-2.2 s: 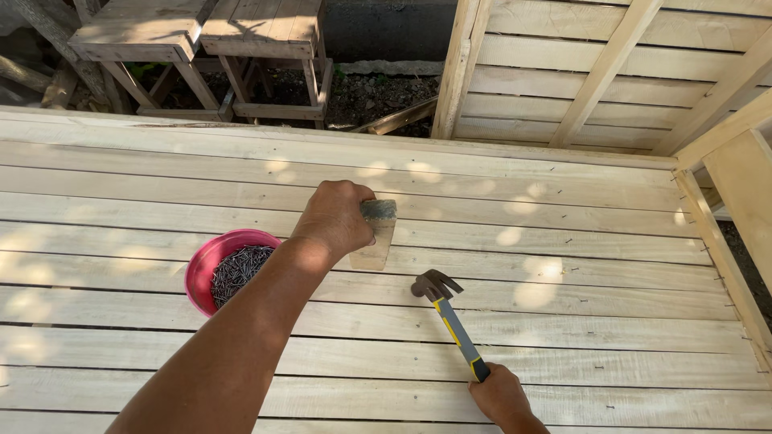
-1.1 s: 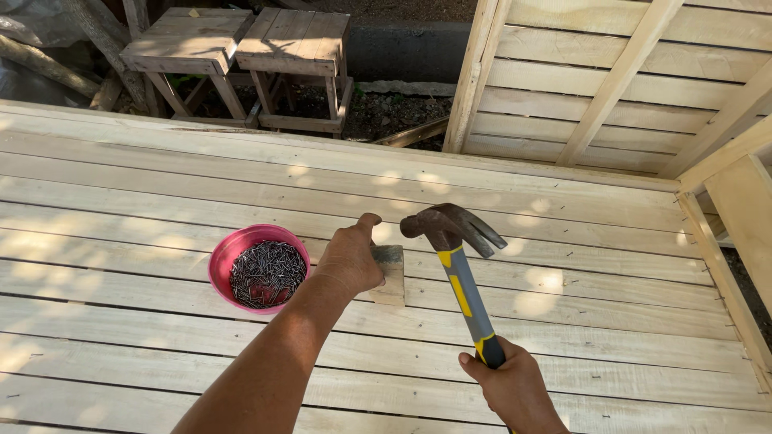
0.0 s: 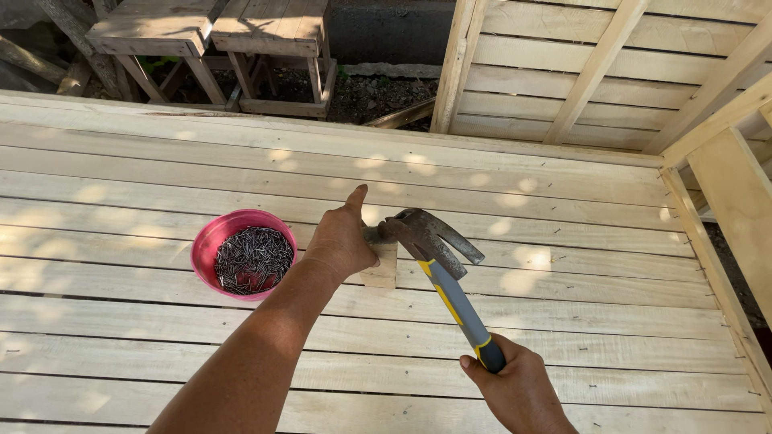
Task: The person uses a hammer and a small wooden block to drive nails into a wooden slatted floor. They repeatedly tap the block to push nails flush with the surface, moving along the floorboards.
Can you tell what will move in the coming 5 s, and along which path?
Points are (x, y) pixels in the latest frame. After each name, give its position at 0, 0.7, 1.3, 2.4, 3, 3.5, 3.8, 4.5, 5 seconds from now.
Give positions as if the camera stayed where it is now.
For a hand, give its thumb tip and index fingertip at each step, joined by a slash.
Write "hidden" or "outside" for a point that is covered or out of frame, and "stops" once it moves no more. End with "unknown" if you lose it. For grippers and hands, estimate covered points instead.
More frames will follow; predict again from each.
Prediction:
claw hammer with yellow and gray handle: (455, 299) (471, 342) (499, 347) (467, 368) (493, 343) (478, 368) (471, 337) (464, 332) (472, 355)
wedge-shaped wooden block: (382, 259) (413, 269) (397, 267) (397, 266) (396, 262) (396, 263) (395, 263) (391, 266) (397, 266)
left hand: (377, 268)/(365, 190) (406, 279)/(395, 210) (390, 273)/(392, 234) (391, 275)/(389, 242) (390, 268)/(388, 233) (391, 270)/(388, 232) (390, 270)/(388, 234) (385, 274)/(384, 237) (389, 279)/(391, 243)
right hand: (464, 362)/(482, 373) (480, 396)/(491, 394) (490, 384)/(502, 379) (512, 395)/(512, 381) (486, 384)/(495, 379) (481, 398)/(491, 400) (477, 384)/(489, 383) (472, 388)/(485, 385) (479, 407)/(491, 397)

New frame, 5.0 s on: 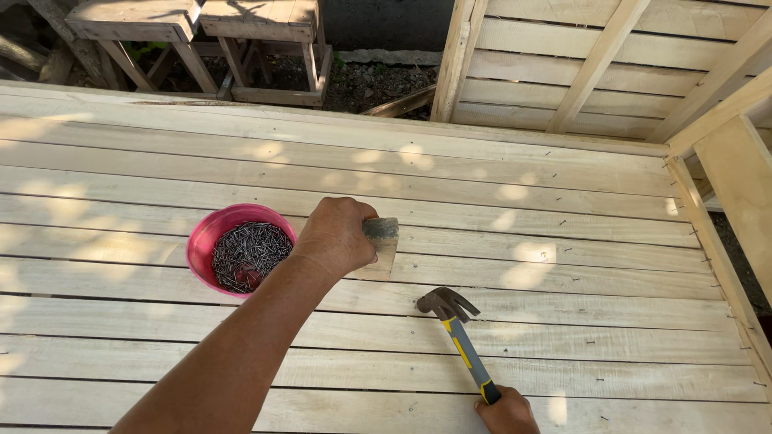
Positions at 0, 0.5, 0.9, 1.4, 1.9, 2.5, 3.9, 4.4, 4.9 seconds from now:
claw hammer with yellow and gray handle: (464, 345) (466, 353) (456, 353) (468, 347) (478, 363) (478, 394) (461, 368) (465, 357) (431, 366)
wedge-shaped wooden block: (381, 246) (374, 288) (368, 290) (439, 291) (427, 297) (407, 293) (385, 340) (374, 344) (378, 346)
left hand: (372, 259)/(375, 221) (365, 300)/(368, 262) (353, 294)/(366, 264) (419, 301)/(430, 285) (416, 306)/(420, 292) (388, 302)/(402, 279) (379, 366)/(383, 318) (361, 369)/(374, 329) (345, 368)/(368, 340)
right hand: (471, 398)/(483, 388) (480, 408)/(485, 412) (471, 406)/(476, 408) (483, 407)/(491, 405) (491, 422)/(501, 413) (472, 428)/(483, 414) outside/(485, 424) (467, 425)/outside outside

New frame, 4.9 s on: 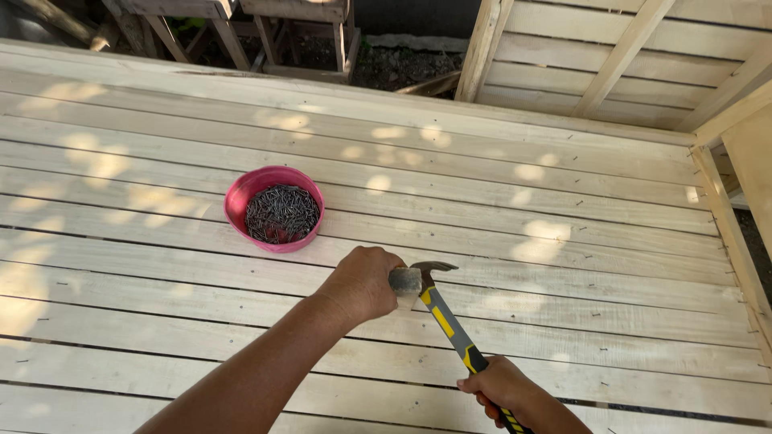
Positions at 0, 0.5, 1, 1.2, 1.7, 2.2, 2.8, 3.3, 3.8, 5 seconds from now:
claw hammer with yellow and gray handle: (448, 321) (453, 327) (499, 323) (468, 377) (464, 357) (469, 376) (475, 366) (481, 357) (478, 309) (477, 405)
wedge-shaped wooden block: (405, 286) (414, 289) (411, 285) (414, 283) (412, 281) (386, 312) (397, 325) (404, 358) (404, 342) (396, 323)
left hand: (377, 301)/(396, 281) (392, 297)/(406, 285) (387, 296)/(403, 283) (397, 292)/(404, 283) (388, 291)/(402, 276) (371, 330)/(393, 307) (389, 348)/(394, 314) (395, 377)/(407, 341) (393, 365)/(407, 336) (369, 341)/(394, 317)
right hand: (456, 387)/(477, 390) (454, 389)/(476, 393) (494, 385)/(515, 400) (481, 417)/(494, 409) (489, 405)/(501, 403) outside outside (493, 425)/(515, 431) (461, 377)/(483, 391) outside

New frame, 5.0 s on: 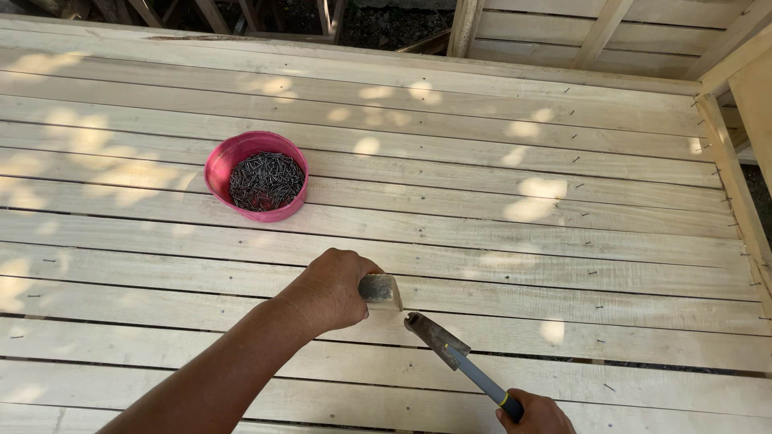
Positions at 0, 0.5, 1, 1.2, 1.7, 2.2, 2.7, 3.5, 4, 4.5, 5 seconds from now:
claw hammer with yellow and gray handle: (474, 373) (471, 369) (494, 361) (489, 353) (484, 326) (486, 328) (488, 327) (489, 326) (660, 322) (718, 361) (721, 363)
wedge-shaped wooden block: (381, 292) (384, 292) (345, 276) (348, 265) (345, 253) (386, 251) (363, 246) (430, 247) (520, 262) stops
pink plastic bowl of nails: (256, 176) (256, 176) (256, 176) (256, 176) (256, 176) (256, 176) (256, 176) (326, 191) (417, 206) (427, 203) (430, 202)
left hand: (353, 310)/(379, 285) (353, 303)/(383, 284) (333, 299)/(343, 265) (341, 287)/(341, 252) (317, 245)/(307, 242) (352, 249)/(331, 240) (311, 242)/(268, 205) (386, 247)/(368, 221) (478, 261)/(456, 233) (476, 267)/(456, 228) (479, 263)/(452, 227)
right hand: (492, 415)/(501, 405) (488, 416)/(500, 410) (495, 416)/(518, 419) (493, 404)/(514, 412) (477, 378)/(493, 391) (474, 374)/(494, 371) (465, 366)/(484, 355) (471, 368)/(483, 371) (614, 358)/(623, 379) (687, 404)/(740, 418) (697, 414)/(756, 422)

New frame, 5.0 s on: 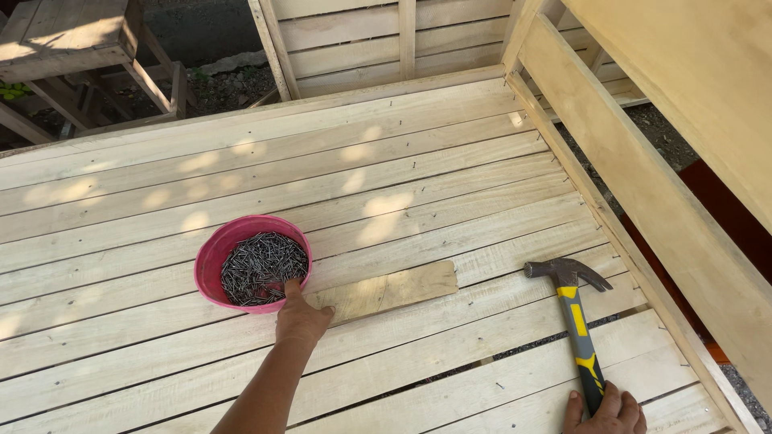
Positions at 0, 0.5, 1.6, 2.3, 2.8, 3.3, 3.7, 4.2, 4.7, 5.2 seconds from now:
wedge-shaped wooden block: (382, 293) (382, 295) (340, 252) (323, 237) stops
pink plastic bowl of nails: (253, 264) (253, 264) (264, 226) (291, 197) stops
left hand: (331, 307)/(295, 279) (377, 332)/(353, 278) (325, 276)/(312, 238) (422, 243)/(401, 215) (424, 244)/(402, 214) (427, 244)/(405, 207) (427, 248)/(404, 209) (424, 254)/(404, 211) (417, 255)/(396, 219) (415, 255)/(395, 218)
right hand: (574, 381)/(619, 369) (576, 384)/(623, 372) (580, 384)/(623, 371) (580, 372)/(622, 361) (491, 271)/(506, 252) (493, 273)/(508, 260) (494, 268)/(508, 253) (497, 265)/(515, 250) (506, 268)/(523, 250) (569, 372)/(596, 364)

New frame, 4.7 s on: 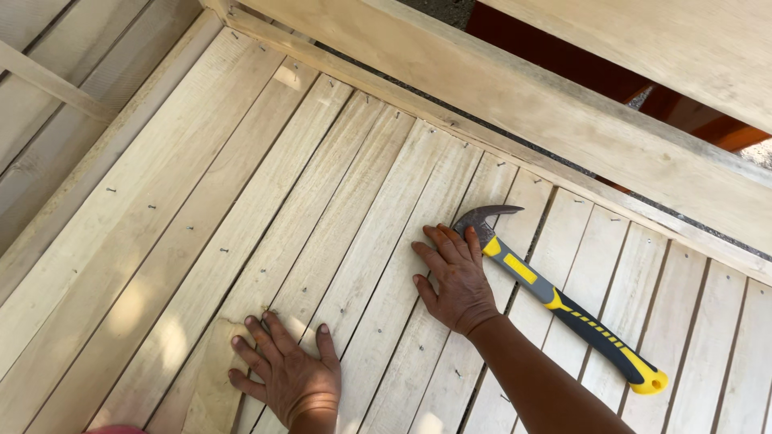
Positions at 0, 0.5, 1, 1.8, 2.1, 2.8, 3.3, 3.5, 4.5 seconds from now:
claw hammer with yellow and gray handle: (523, 272) (517, 275) (504, 311) (611, 387) (609, 404) outside outside outside outside
wedge-shaped wooden block: (217, 383) (217, 383) (217, 383) (394, 397) (415, 392) (523, 432) (505, 433) (484, 427) outside
left hand: (323, 329)/(264, 315) (321, 333)/(262, 317) (301, 354)/(244, 317) (426, 406)/(432, 351) (420, 428)/(414, 365) outside outside outside outside
right hand: (419, 275)/(418, 241) (540, 319)/(552, 288) (498, 368)/(499, 359) (575, 423)/(579, 424) outside outside outside outside outside

